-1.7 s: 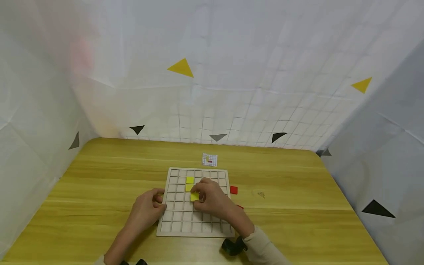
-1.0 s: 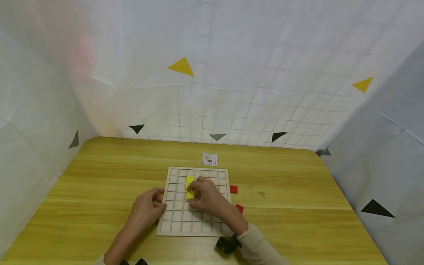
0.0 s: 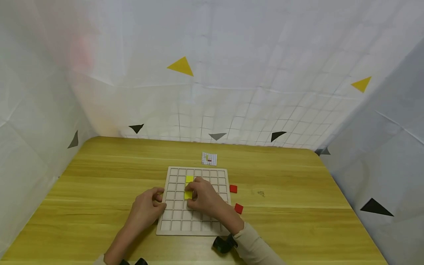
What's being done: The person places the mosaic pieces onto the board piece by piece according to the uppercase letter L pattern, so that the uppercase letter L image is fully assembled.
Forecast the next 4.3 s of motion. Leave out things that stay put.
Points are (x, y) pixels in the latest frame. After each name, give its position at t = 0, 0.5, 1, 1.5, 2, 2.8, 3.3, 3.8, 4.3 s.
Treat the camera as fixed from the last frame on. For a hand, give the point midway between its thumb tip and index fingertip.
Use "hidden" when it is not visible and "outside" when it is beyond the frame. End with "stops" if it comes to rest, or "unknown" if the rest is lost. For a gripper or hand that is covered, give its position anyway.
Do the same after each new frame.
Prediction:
right hand: (191, 197) (192, 198) (195, 203) (198, 209) (205, 212) (221, 215) (230, 218) (237, 221) (239, 223)

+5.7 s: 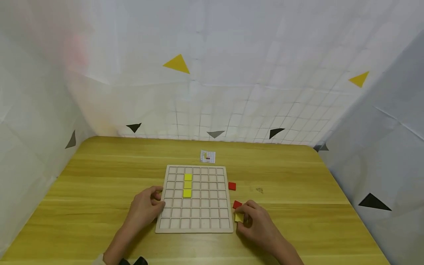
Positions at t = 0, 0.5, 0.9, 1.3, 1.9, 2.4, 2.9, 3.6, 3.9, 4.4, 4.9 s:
dull yellow square tile: (239, 217) (236, 215) (232, 214) (228, 213) (222, 211) (215, 209) (208, 207) (197, 206) (195, 205) (190, 205) (187, 203)
right hand: (242, 220) (239, 218) (235, 217) (231, 215) (225, 213) (217, 211) (210, 209) (200, 208) (197, 207) (191, 207) (188, 205)

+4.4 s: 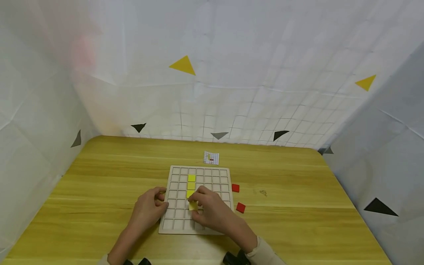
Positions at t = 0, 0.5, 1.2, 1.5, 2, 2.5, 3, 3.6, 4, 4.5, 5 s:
right hand: (195, 207) (191, 205) (191, 205) (191, 205) (191, 205) (194, 204) (203, 205) (210, 207) (216, 210) (223, 213) (232, 216)

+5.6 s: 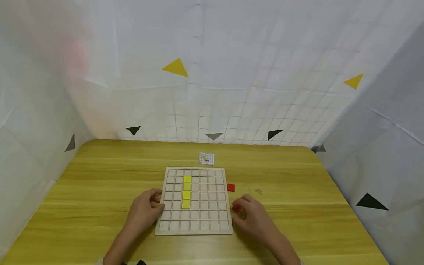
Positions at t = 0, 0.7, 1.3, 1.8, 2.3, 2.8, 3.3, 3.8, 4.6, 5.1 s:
red square tile: (237, 208) (236, 207) (237, 206) (238, 207) (239, 206) (236, 206) (231, 207) (226, 206) (218, 205) (214, 205)
right hand: (237, 213) (240, 209) (240, 208) (240, 208) (241, 208) (238, 208) (233, 209) (228, 208) (221, 208) (215, 208)

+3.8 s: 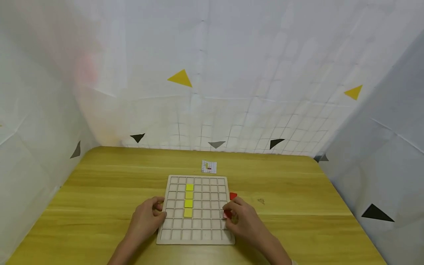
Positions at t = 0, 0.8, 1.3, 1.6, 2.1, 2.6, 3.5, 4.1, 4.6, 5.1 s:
red square tile: (228, 213) (221, 213) (216, 213) (212, 212) (206, 211) (203, 210) (197, 211) stops
right hand: (230, 216) (223, 216) (217, 216) (214, 215) (208, 213) (204, 212) (199, 215) (199, 214) (200, 214) (206, 215)

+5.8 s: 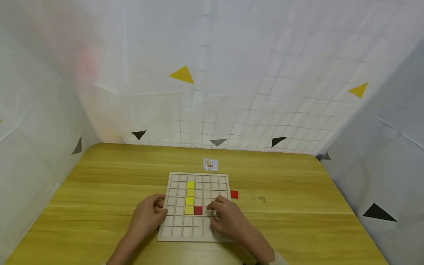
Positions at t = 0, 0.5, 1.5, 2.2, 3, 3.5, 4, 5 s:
right hand: (214, 215) (222, 215) (235, 211) (236, 210) (242, 204) (242, 200) (241, 195) (236, 196)

